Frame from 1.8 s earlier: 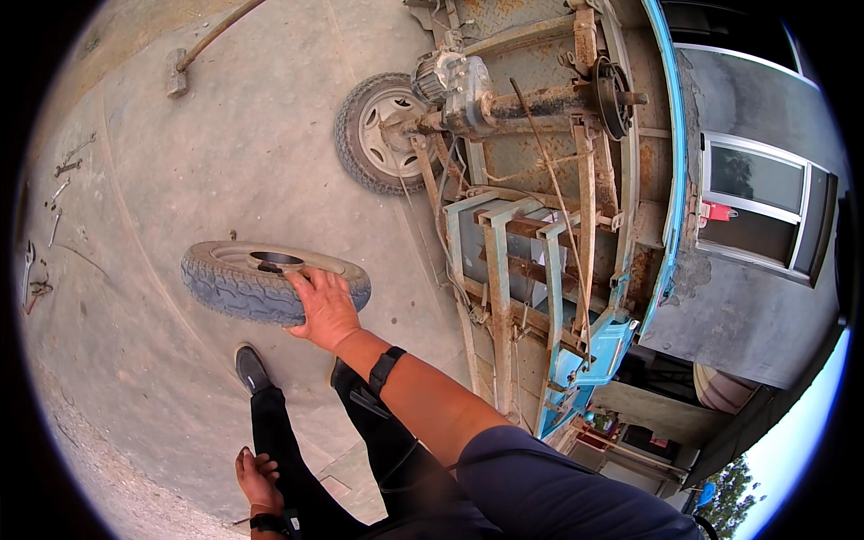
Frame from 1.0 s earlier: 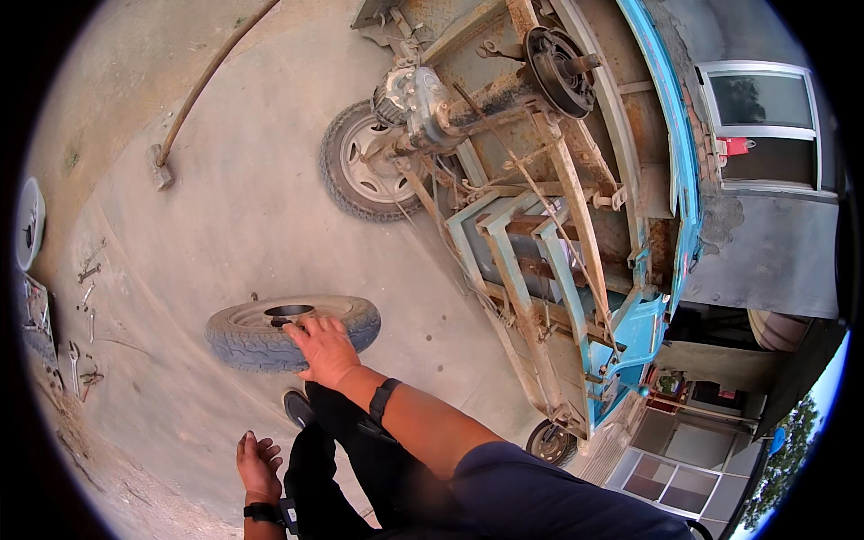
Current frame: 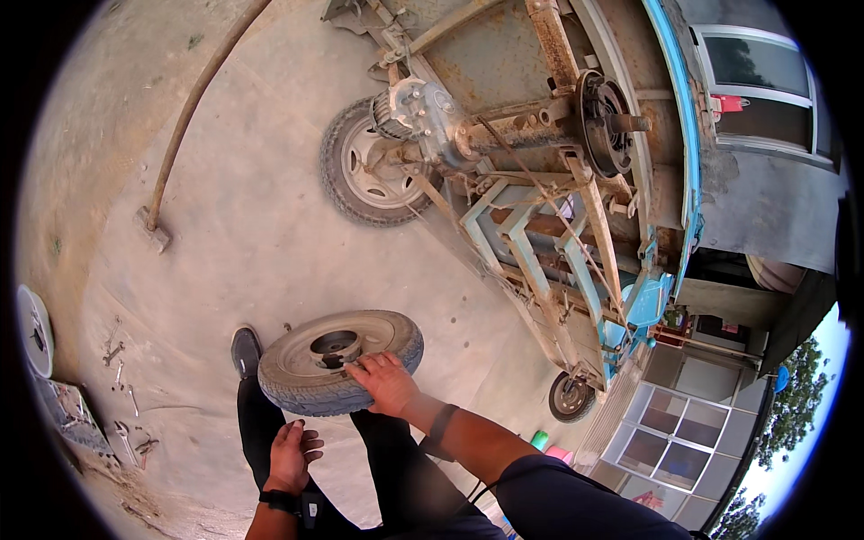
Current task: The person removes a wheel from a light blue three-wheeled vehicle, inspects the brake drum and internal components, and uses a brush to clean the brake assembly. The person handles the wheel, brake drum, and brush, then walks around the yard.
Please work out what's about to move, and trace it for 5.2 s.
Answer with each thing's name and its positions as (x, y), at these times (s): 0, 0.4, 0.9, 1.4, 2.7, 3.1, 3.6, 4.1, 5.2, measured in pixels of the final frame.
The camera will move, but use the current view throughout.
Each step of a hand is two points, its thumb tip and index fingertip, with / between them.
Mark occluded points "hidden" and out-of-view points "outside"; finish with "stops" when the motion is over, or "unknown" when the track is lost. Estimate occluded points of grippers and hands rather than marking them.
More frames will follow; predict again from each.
detached wheel with grey tire: (340, 360) (331, 355) (351, 310) (347, 288) (359, 283) (358, 285) (358, 292) (357, 299) (352, 280)
metal brake lever arm: (560, 88) (560, 88) (560, 88) (560, 88) (556, 97) (555, 100) stops
left hand: (297, 424)/(304, 424) (238, 431)/(247, 430) (220, 368)/(229, 370) (276, 248)/(279, 260) (560, 136)/(560, 158) (559, 139)/(558, 154) (560, 142)/(563, 157) (561, 150)/(550, 157) (559, 157)/(540, 159)
right hand: (372, 405)/(349, 366) (364, 398)/(357, 355) (389, 371)/(404, 327) (378, 352)/(399, 315) (367, 339)/(391, 303) (363, 342)/(390, 303) (365, 346)/(392, 308) (360, 353)/(390, 316) (367, 340)/(396, 302)

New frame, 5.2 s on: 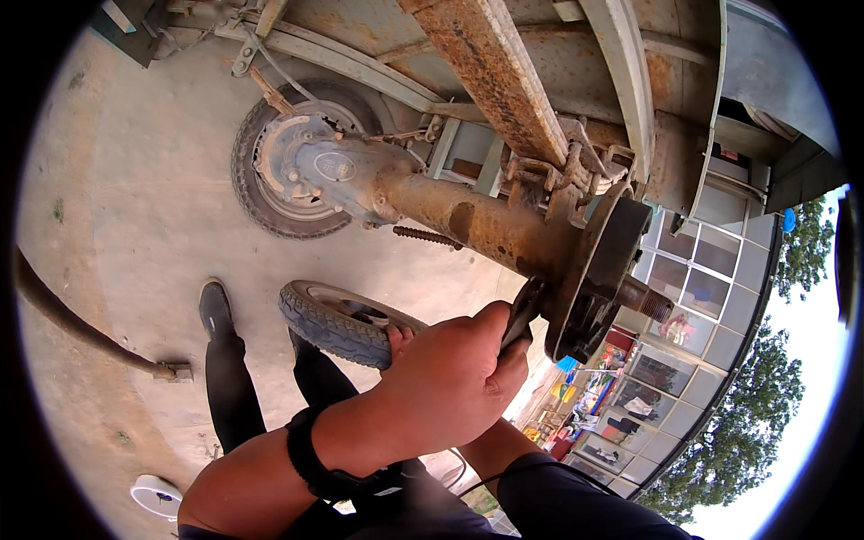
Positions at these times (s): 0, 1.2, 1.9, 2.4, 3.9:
detached wheel with grey tire: (351, 325) (418, 344) (424, 349) (424, 343) (382, 338)
metal brake lever arm: (521, 316) (349, 310) hidden hidden hidden
left hand: (523, 357)/(499, 353) (491, 342)/(475, 306) (432, 334)/(422, 302) (424, 321)/(405, 304) (424, 309)/(419, 296)
right hand: (390, 372)/(397, 326) (374, 362)/(377, 324) (364, 357)/(370, 325) (373, 362)/(378, 324) (372, 363)/(381, 324)

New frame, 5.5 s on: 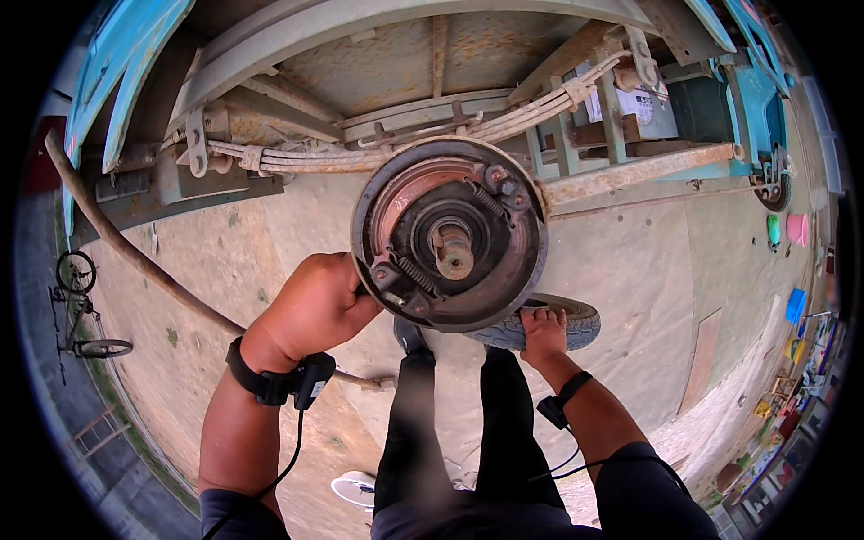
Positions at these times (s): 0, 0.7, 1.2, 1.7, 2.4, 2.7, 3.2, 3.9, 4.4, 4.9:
detached wheel with grey tire: (535, 323) (530, 321) (533, 323) (540, 325) (524, 327) (524, 326) (527, 331) (537, 332) (526, 341) (549, 335)
left hand: (378, 302)/(385, 280) (432, 306)/(420, 283) (435, 302)/(436, 305) (448, 296)/(448, 294) (389, 295)/(408, 282) (442, 308)/(443, 281) (427, 310)/(444, 289) (462, 301)/(446, 268) (404, 306)/(411, 291) (467, 311)/(451, 274)

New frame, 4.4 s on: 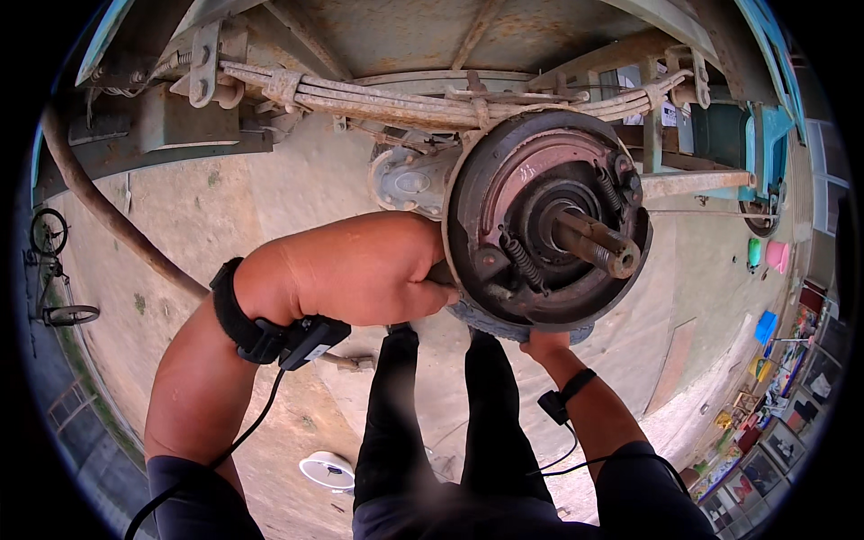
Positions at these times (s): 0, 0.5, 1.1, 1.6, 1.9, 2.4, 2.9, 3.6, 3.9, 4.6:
detached wheel with grey tire: (520, 329) (543, 325) (515, 336) (548, 329) (468, 296) (508, 317) (511, 310) (510, 308) (512, 309) (518, 313)
metal brake lever arm: (440, 274) (435, 268) (429, 262) (438, 261) (444, 261) (455, 260) (459, 253) (441, 239) (434, 249) (455, 268)
left hand: (444, 294)/(450, 276) (511, 303)/(495, 260) (414, 286)/(444, 275) (514, 298)/(497, 255) (517, 295)/(498, 265) (443, 288)/(413, 277) (449, 288)/(444, 270) (440, 270)/(447, 231) (453, 276)/(441, 244) (474, 284)/(453, 262)

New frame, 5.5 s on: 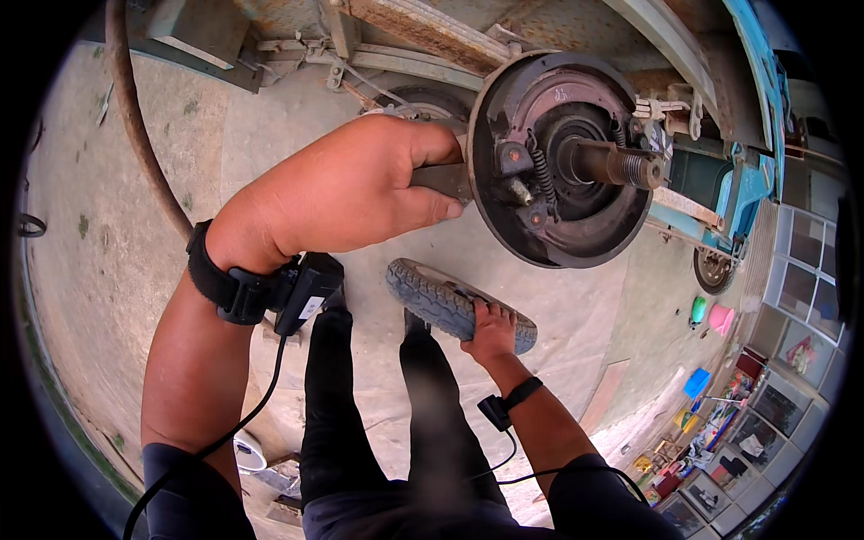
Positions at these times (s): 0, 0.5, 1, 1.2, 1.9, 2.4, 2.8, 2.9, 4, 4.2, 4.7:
detached wheel with grey tire: (460, 305) (481, 320) (500, 322) (472, 314) (517, 328) (476, 317) (515, 331) (516, 329) (465, 316) stops
metal brake lever arm: (440, 181) (460, 225) (452, 247) (448, 257) (451, 258) (452, 260) hidden hidden (443, 261) (442, 256) (447, 254)
left hand: (458, 213)/(459, 179) (505, 244)/(506, 223) (492, 221)/(500, 210) (423, 189)/(467, 212) (432, 222)/(475, 176) (438, 184)/(477, 214) (423, 232)/(456, 185) (425, 231)/(455, 182) (404, 202)/(449, 225) (384, 191)/(431, 212) (550, 278)/(523, 181)

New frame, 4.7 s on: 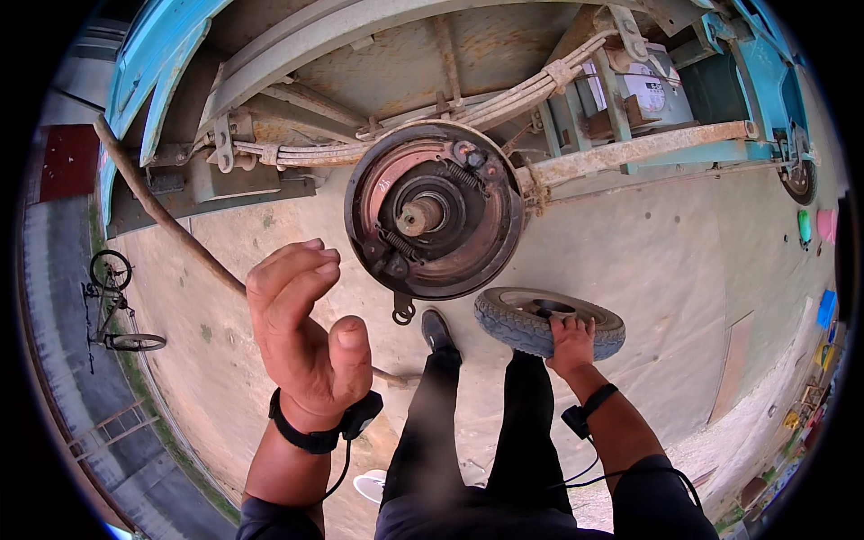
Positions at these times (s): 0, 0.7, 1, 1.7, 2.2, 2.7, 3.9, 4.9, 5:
detached wheel with grey tire: (548, 323) (550, 326) (547, 324) (551, 323) (549, 324) (552, 324) (553, 322) (570, 299) (573, 295)
left hand: (371, 320)/(349, 270) (469, 295)/(451, 297) (467, 296)/(446, 292) (443, 413)/(432, 402) (467, 416)/(453, 405) (468, 418)/(457, 404) (488, 417)/(475, 405) stops
right hand: (548, 359)/(554, 318) (544, 359)/(551, 317) (544, 356)/(551, 316) (550, 360)/(558, 317) (552, 364)/(560, 320) (553, 362)/(560, 319) (557, 361)/(565, 319) (585, 335)/(586, 292) (589, 330)/(588, 287)

